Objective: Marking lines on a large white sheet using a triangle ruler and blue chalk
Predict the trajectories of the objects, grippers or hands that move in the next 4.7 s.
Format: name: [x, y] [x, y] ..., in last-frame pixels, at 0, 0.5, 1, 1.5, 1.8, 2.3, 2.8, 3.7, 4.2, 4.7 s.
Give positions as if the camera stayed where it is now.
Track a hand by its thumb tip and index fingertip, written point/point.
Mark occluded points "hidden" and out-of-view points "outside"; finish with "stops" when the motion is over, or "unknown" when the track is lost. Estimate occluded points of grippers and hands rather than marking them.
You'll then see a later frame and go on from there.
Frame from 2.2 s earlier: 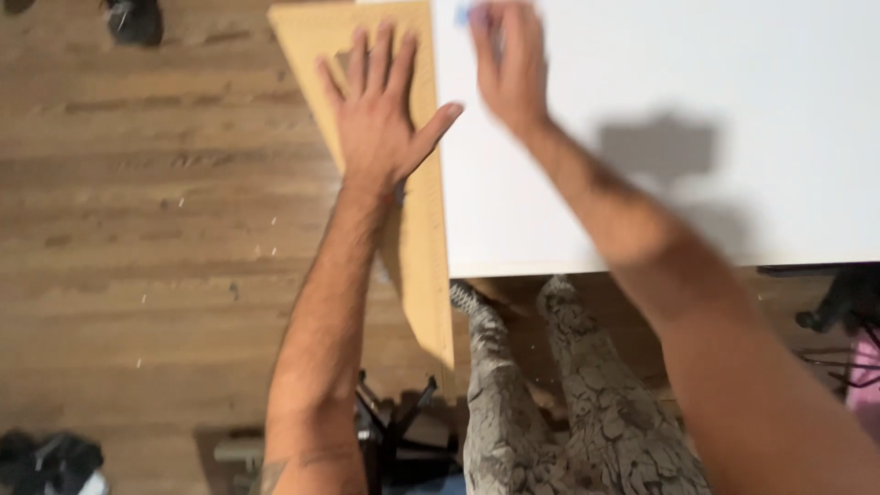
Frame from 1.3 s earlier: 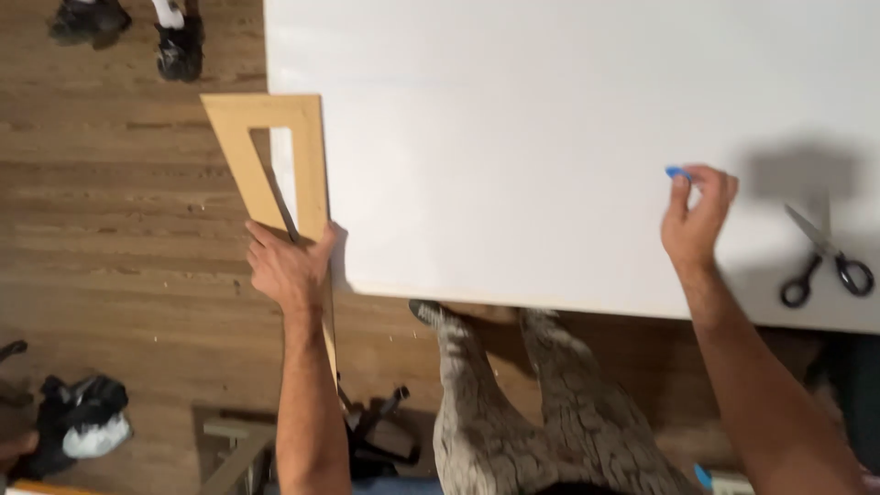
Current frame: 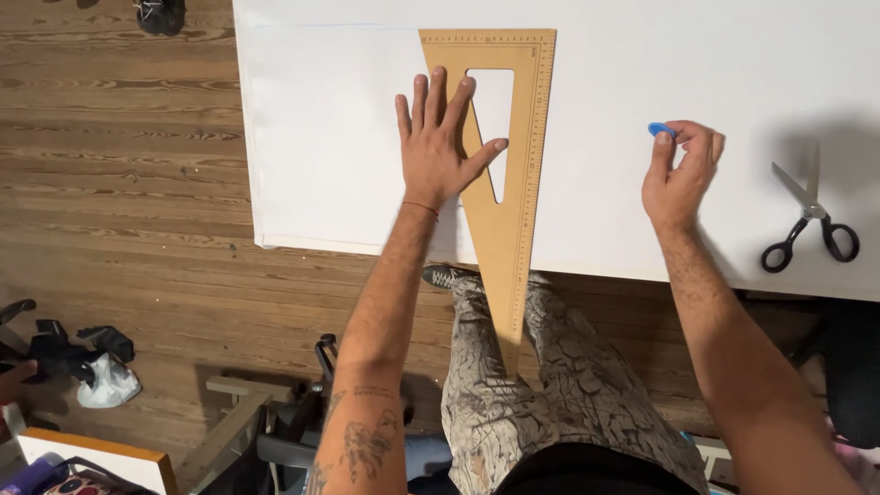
wooden triangle ruler: [506, 209] [509, 211] [508, 223] [506, 221] [507, 214] [510, 207] [498, 202] [510, 218] [540, 213] [619, 217]
blue tailor's chalk: [661, 131] [662, 132] [657, 133] [653, 134] [662, 127] [549, 20] [525, 28] [760, 210] [855, 210] outside
left hand: [506, 142]/[470, 77] [511, 156]/[467, 80] [513, 204]/[506, 117] [510, 204]/[506, 118] [512, 203]/[502, 111] [512, 198]/[492, 103] [508, 198]/[493, 106] [511, 205]/[495, 111] [538, 202]/[527, 110] [625, 203]/[616, 105]
right hand: [670, 134]/[671, 130] [667, 137]/[667, 133] [665, 138]/[666, 147] [665, 135]/[669, 148] [669, 131]/[670, 125] [551, 22]/[548, 12] [524, 30]/[525, 23] [777, 209]/[764, 198] unknown

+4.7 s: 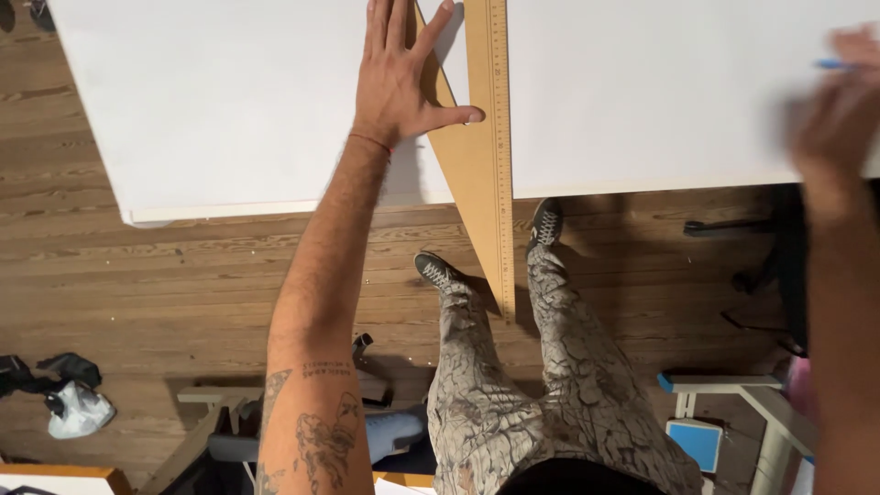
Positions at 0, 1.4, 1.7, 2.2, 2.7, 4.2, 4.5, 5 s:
wooden triangle ruler: [480, 135] [503, 128] [498, 125] [500, 130] [499, 127] [653, 87] [669, 93] [674, 90]
blue tailor's chalk: [829, 65] outside outside outside outside [878, 38] outside outside
left hand: [481, 117]/[446, 2] [502, 116]/outside [504, 113]/outside [506, 118]/outside [506, 117]/outside [662, 71]/outside [674, 80]/outside [680, 82]/outside
right hand: [802, 90]/[804, 44] outside outside outside outside outside/[878, 35] outside outside

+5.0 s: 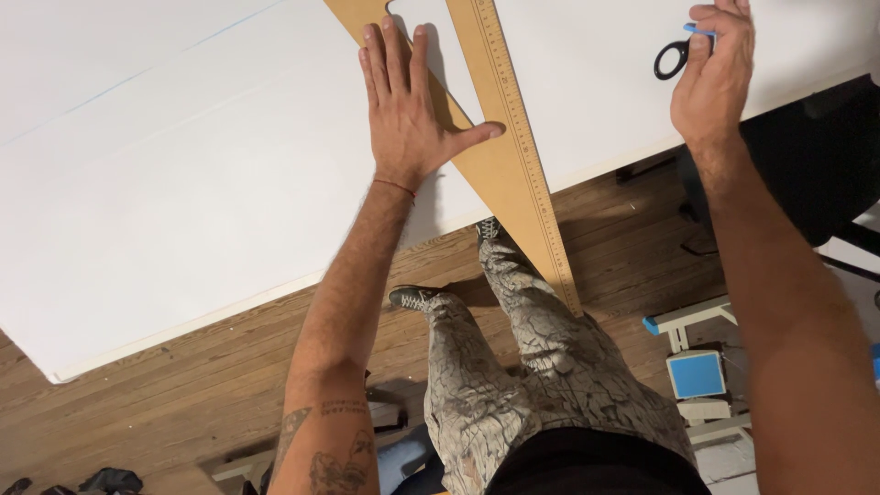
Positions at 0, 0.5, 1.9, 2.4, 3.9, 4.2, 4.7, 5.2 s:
wooden triangle ruler: [499, 144] [501, 152] [471, 193] [515, 159] [601, 114] [603, 107] [634, 129] [655, 139]
blue tailor's chalk: [697, 29] [699, 31] outside outside [803, 47] outside outside outside
left hand: [503, 133]/[418, 29] [497, 137]/[413, 32] [476, 183]/[357, 78] [526, 153]/[388, 46] [616, 90]/outside [603, 93]/outside [643, 115]/outside [666, 123]/outside
right hand: [705, 34]/[697, 26] [712, 32]/[700, 27] outside outside [819, 48]/[801, 39] outside outside outside

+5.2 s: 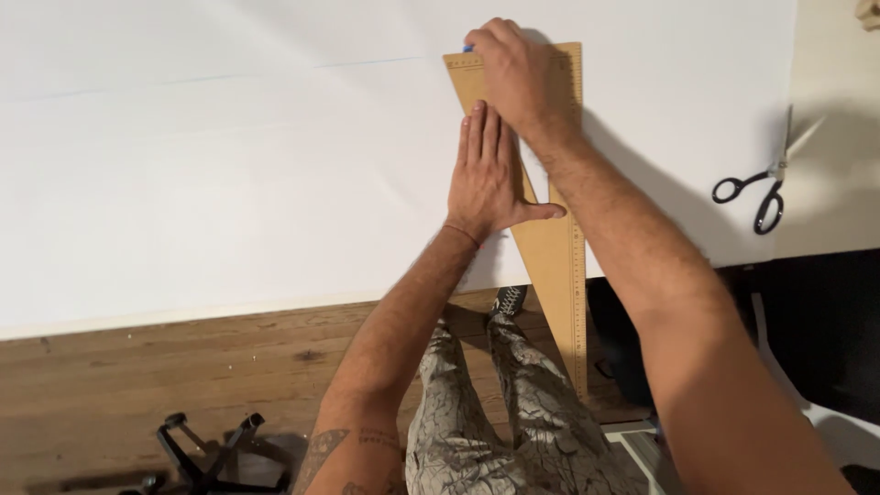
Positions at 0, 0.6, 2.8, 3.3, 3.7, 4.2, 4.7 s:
wooden triangle ruler: [555, 224] [534, 204] [638, 184] stops
blue tailor's chalk: [469, 48] [732, 97] hidden hidden outside outside [528, 9]
left hand: [563, 214]/[505, 111] [539, 196]/[479, 92] [646, 164]/[582, 65] stops
right hand: [490, 57]/[475, 42] [737, 108]/[733, 97] unknown

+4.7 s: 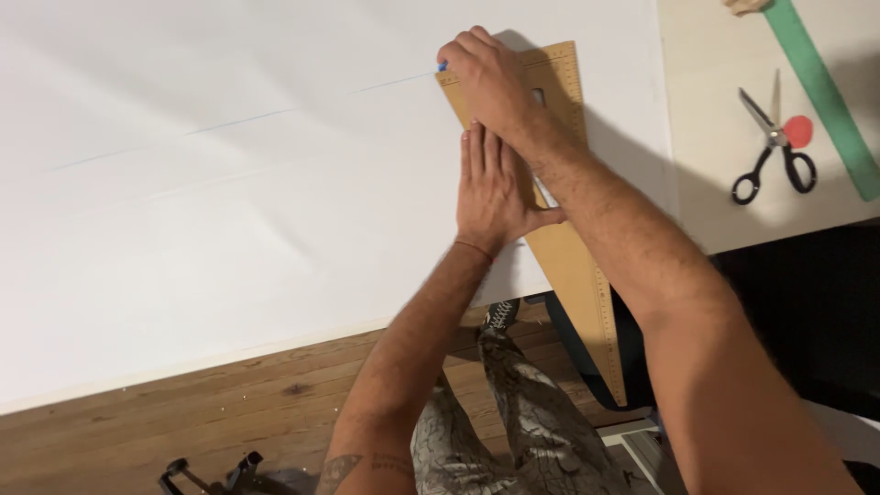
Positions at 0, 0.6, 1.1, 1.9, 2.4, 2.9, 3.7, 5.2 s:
wooden triangle ruler: [569, 231] [575, 225] [604, 219] [631, 209] [637, 210] [645, 208] [652, 195] [539, 251]
blue tailor's chalk: [443, 66] [762, 72] [718, 194] [678, 320] [683, 320] [762, 188] [631, 16] [675, 308]
left hand: [574, 216]/[502, 125] [581, 213]/[502, 113] [609, 204]/[543, 101] [646, 190]/[582, 92] [657, 191]/[597, 95] [647, 193]/[587, 97] [663, 187]/[587, 92] [523, 298]/[440, 243]
right hand: [465, 70]/[445, 64] [777, 69]/[774, 67] [725, 202]/[721, 193] [688, 322]/[682, 321] [694, 324]/[689, 321] [766, 196]/[768, 188] [643, 19]/[631, 10] [680, 311]/[680, 303]

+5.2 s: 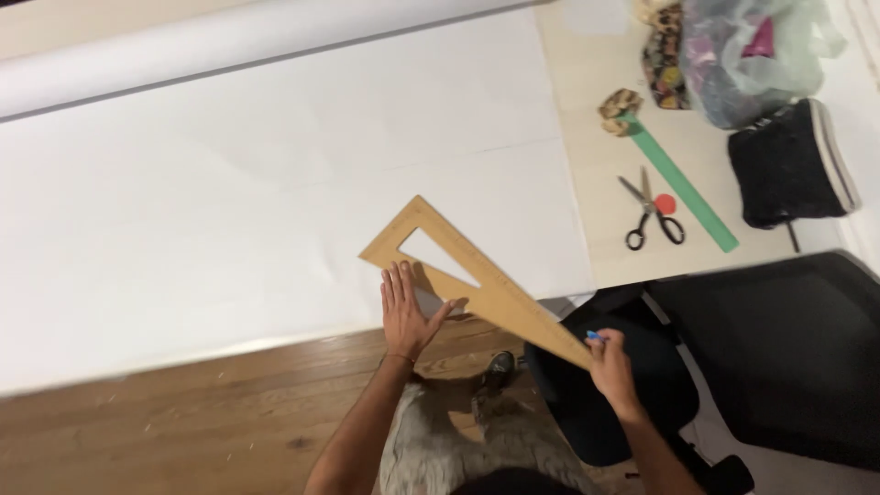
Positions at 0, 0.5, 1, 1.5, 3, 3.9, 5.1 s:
wooden triangle ruler: [490, 290] [466, 281] [297, 339] [179, 326] [42, 259] [37, 262] [38, 281]
blue tailor's chalk: [594, 337] [559, 288] [376, 300] [241, 292] [73, 274] [69, 283] [69, 301]
left hand: [457, 303]/[403, 265] [339, 447]/[299, 450] [205, 478]/[183, 478] [79, 482]/[65, 477] outside outside outside
right hand: [596, 338]/[599, 333] [558, 295]/[564, 288] [379, 310]/[387, 299] [241, 300]/[253, 290] [73, 280]/[74, 277] [68, 287]/[71, 286] [67, 303]/[71, 303]

